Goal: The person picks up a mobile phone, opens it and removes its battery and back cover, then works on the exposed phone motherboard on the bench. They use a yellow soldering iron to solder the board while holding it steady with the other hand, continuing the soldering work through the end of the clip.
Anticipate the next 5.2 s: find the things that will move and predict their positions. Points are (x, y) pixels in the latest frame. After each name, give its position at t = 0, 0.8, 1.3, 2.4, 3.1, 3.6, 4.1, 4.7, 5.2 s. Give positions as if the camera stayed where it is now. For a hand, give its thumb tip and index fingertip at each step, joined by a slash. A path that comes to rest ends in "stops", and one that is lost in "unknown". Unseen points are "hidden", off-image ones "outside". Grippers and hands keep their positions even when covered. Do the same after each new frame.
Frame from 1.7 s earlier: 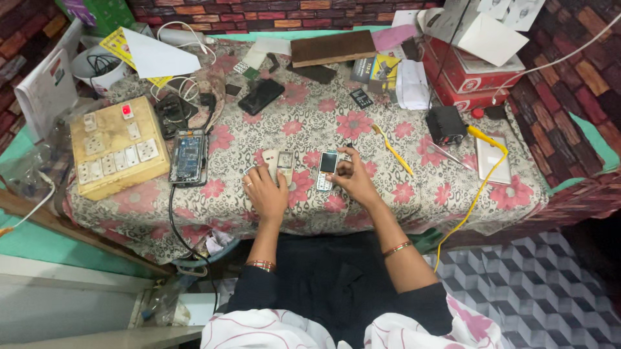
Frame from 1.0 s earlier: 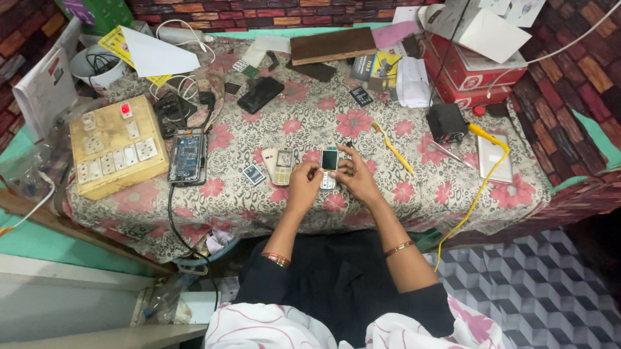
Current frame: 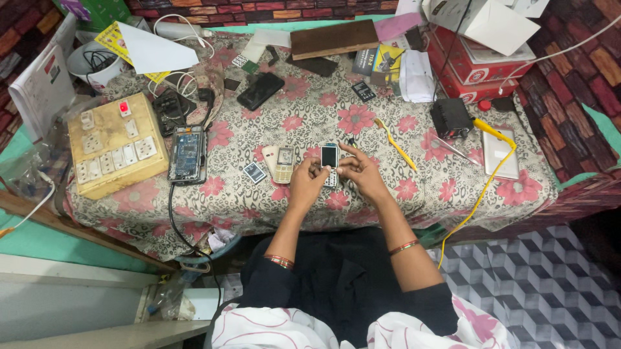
phone inner housing frame: (330, 168) (332, 166) (335, 165) (328, 172) (317, 170) (309, 164) (293, 165) stops
beige keypad front cover: (284, 164) (284, 164) (284, 164) (284, 164) (284, 164) (284, 164) (269, 157) stops
left hand: (332, 166)/(321, 162) (322, 157)/(323, 159) (316, 158)/(314, 154) (313, 161)/(310, 151) (312, 170)/(310, 156) (323, 184)/(321, 169) (308, 180)/(305, 167) (332, 186)/(329, 171) (337, 187)/(332, 175)
right hand: (339, 172)/(341, 146) (340, 170)/(339, 150) (341, 169)/(341, 148) (335, 171)/(334, 158) (344, 166)/(342, 149) (340, 166)/(341, 158) (335, 168)/(336, 163) (341, 173)/(341, 171) (353, 162)/(359, 147)

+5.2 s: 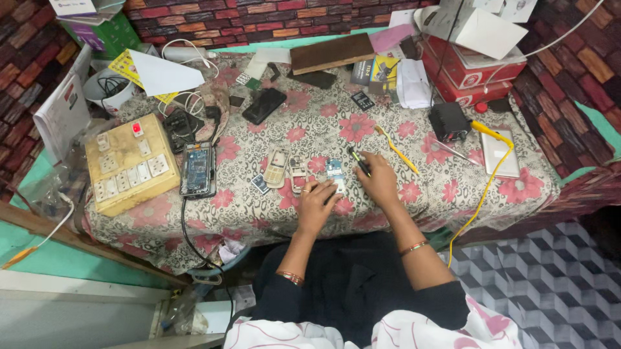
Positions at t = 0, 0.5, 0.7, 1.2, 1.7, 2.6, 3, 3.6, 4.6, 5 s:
black and green screwdriver: (359, 161) (353, 161) (355, 161) (341, 176) (321, 178) (312, 184) (313, 184) (313, 185) (320, 184) (320, 184)
yellow soldering iron: (483, 129) (483, 129) (483, 129) (483, 129) (483, 129) (480, 134) (482, 142) (484, 126) (388, 153) (380, 157)
left hand: (343, 194)/(337, 183) (343, 194)/(328, 167) (343, 196)/(328, 169) (335, 192)/(332, 172) (331, 187)/(327, 178) (325, 192)/(323, 188) (325, 191)/(324, 187) (324, 194)/(322, 190) (334, 192)/(331, 187) (336, 192)/(332, 188)
right hand: (357, 169)/(362, 153) (352, 174)/(369, 148) (354, 173)/(370, 149) (340, 182)/(340, 165) (343, 185)/(341, 166) (480, 135)/(483, 134) (483, 148)/(492, 141) (487, 128)/(495, 121) (386, 152)/(394, 144) (378, 155)/(383, 153)

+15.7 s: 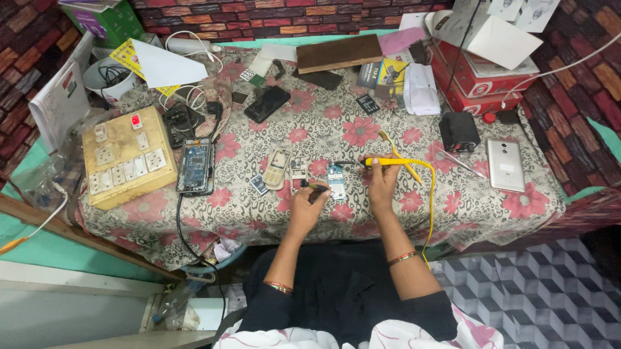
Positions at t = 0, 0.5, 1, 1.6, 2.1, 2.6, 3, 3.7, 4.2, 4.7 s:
black and green screwdriver: (314, 185) (303, 177) (316, 182) stops
left hand: (328, 193)/(327, 188) (319, 184)/(318, 178) (331, 192)/(328, 186) stops

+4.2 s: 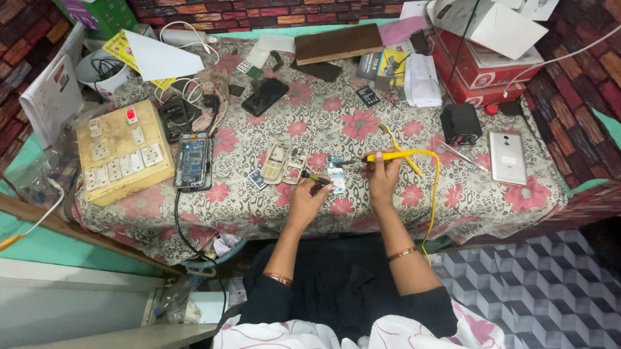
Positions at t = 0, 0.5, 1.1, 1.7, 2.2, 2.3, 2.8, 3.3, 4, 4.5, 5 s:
right hand: (380, 153)/(385, 152) (378, 153)/(383, 152) (378, 152)/(383, 153) (371, 153)/(378, 151) (371, 153)/(377, 150) (368, 154)/(376, 150) (361, 159)/(369, 154) (363, 159)/(371, 155) (367, 157)/(374, 152) (372, 157)/(379, 155) (375, 158)/(382, 155)

